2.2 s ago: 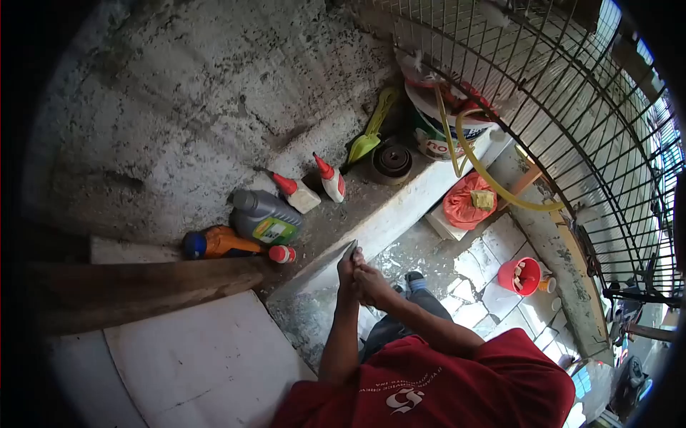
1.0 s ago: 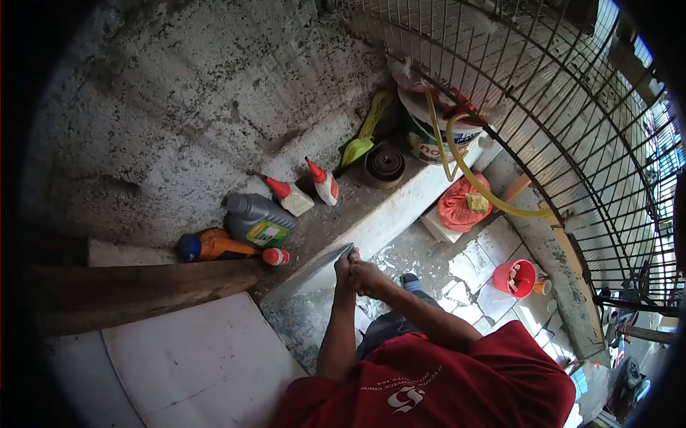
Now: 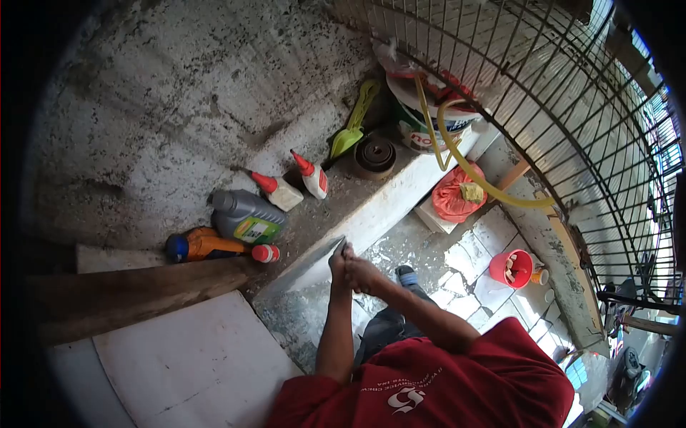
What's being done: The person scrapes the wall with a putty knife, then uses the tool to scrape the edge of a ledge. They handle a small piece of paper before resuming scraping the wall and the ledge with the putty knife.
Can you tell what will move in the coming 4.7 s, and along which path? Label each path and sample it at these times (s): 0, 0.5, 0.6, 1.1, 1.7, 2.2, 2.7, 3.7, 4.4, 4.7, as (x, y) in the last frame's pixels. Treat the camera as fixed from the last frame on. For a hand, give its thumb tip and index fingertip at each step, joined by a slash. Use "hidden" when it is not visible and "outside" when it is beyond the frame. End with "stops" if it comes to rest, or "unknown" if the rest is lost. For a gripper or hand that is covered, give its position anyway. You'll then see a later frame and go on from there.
metal putty knife: (340, 248) (339, 249) (337, 249) (336, 253) (339, 251) (332, 255) (334, 253) (338, 251) (336, 255) (345, 268)
left hand: (344, 244)/(344, 251) (344, 241)/(346, 250) (341, 243)/(342, 250) (337, 246)/(341, 255) (341, 244)/(343, 254) (337, 246)/(340, 253) (336, 246)/(339, 254) (339, 248)/(342, 251) (337, 249)/(348, 247) (338, 263)/(347, 260)
right hand: (344, 267)/(340, 266) (343, 258)/(342, 263) (345, 267)/(343, 267) (341, 267)/(337, 272) (346, 263)/(348, 269) (338, 265)/(339, 271) (338, 267)/(337, 270) (345, 269)/(339, 271) (345, 269)/(344, 275) (362, 291)/(363, 290)

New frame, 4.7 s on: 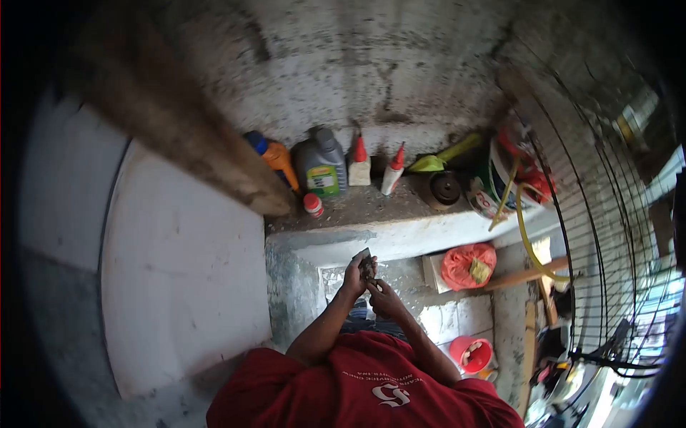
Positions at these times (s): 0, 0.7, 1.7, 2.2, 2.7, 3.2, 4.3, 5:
metal putty knife: (364, 260) (364, 255) (342, 250) (338, 256) (339, 256) (337, 255) (341, 255) (362, 254)
left hand: (361, 253)/(369, 255) (360, 250)/(366, 250) (353, 246)/(358, 255) (352, 246)/(354, 250) (343, 251)/(350, 250) (346, 246)/(355, 244) (348, 252)/(354, 253) (360, 254)/(367, 250)
right hand: (370, 286)/(368, 287) (384, 275)/(377, 258) (342, 260)/(352, 264) (355, 290)/(363, 284) (364, 281)/(369, 276) (360, 279)/(369, 277) (359, 293)/(365, 291) (385, 267)/(378, 260)

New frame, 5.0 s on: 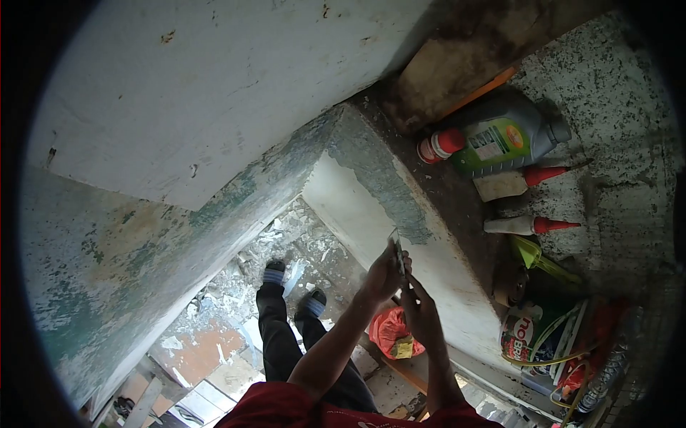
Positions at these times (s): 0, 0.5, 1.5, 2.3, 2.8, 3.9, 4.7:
metal putty knife: (398, 248) (403, 237) (402, 241) (388, 233) (404, 247) (396, 239) (411, 256)
left hand: (390, 243)/(403, 249) (398, 235)/(406, 247) (395, 236)/(402, 247) (384, 228)/(397, 240) (400, 241)/(406, 254) (388, 234)/(396, 248) (415, 251)/(417, 265)
right hand: (409, 291)/(408, 275) (410, 272)/(411, 252) (406, 278)/(407, 264) (400, 271)/(400, 257) (407, 281)/(409, 267) (405, 272)/(406, 256) (413, 287)/(413, 276)

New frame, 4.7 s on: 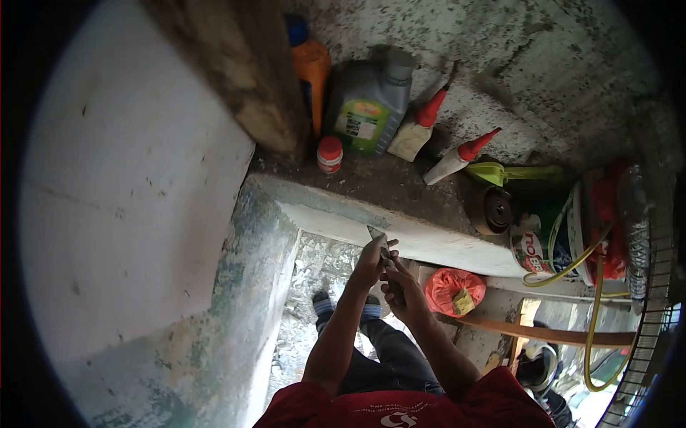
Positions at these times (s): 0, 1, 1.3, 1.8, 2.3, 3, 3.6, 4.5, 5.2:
metal putty knife: (381, 243) (378, 236) (379, 235) (384, 236) (384, 234) (376, 234) (371, 232) (303, 225) (293, 212)
left hand: (384, 236)/(396, 244) (389, 245)/(392, 248) (390, 244)/(393, 245) (391, 247)/(395, 247) (391, 245)/(396, 244) (384, 246)/(390, 247) (378, 243)/(383, 245) (304, 220)/(310, 225) (295, 214)/(295, 218)
right hand: (390, 270)/(389, 259) (399, 262)/(392, 254) (402, 262)/(396, 252) (406, 266)/(399, 256) (407, 264)/(400, 260) (398, 265)/(394, 265) (390, 265)/(386, 258) (294, 250)/(297, 245) (289, 228)/(283, 228)

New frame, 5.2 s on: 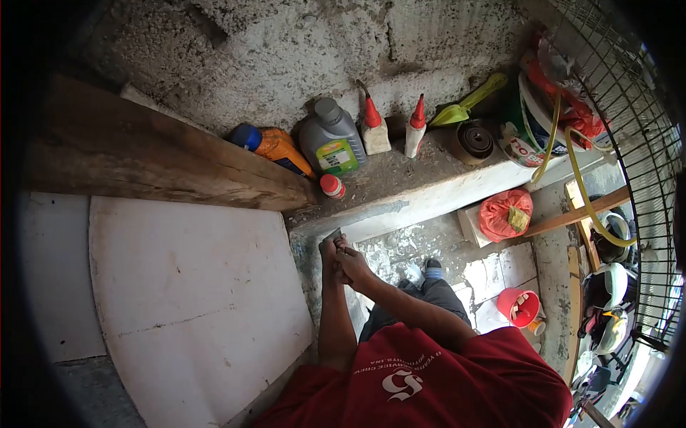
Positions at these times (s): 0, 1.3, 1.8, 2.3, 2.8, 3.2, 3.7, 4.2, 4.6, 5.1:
metal putty knife: (334, 238) (346, 231) (348, 232) (345, 234) (350, 230) (349, 230) (351, 231) (354, 229) stops
left hand: (338, 237)/(339, 240) (350, 231)/(353, 236) (349, 237)/(355, 237) (350, 233)/(353, 235) (356, 228)/(356, 236) (353, 230)/(353, 237) (354, 233)/(353, 238) (360, 230)/(360, 234) (356, 233)/(356, 233) (360, 228)/(358, 233)
right hand: (338, 250)/(334, 253) (349, 245)/(346, 246) (351, 242)/(344, 245) (352, 250)/(347, 250) (354, 240)/(349, 245) (349, 246)/(346, 247) (353, 246)/(350, 247) (356, 246)/(354, 248) stops

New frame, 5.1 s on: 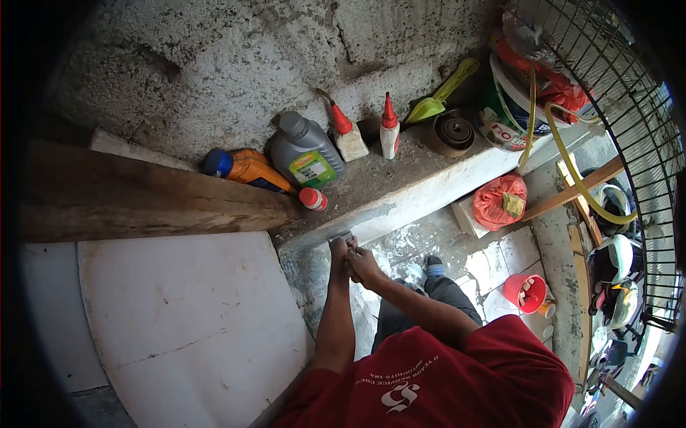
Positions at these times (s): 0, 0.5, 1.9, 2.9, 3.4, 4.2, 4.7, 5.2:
metal putty knife: (345, 238) (346, 236) (351, 236) (364, 231) (375, 227) (367, 227) (368, 226) (372, 225)
left hand: (349, 236)/(348, 241) (353, 232)/(354, 239) (355, 235)/(354, 236) (366, 229)/(369, 227) (378, 227)/(388, 228) (382, 222)/(387, 230) stops
right hand: (348, 251)/(347, 256) (353, 255)/(351, 258) (360, 252)/(358, 258) (374, 247)/(374, 251) (388, 236)/(388, 242) stops

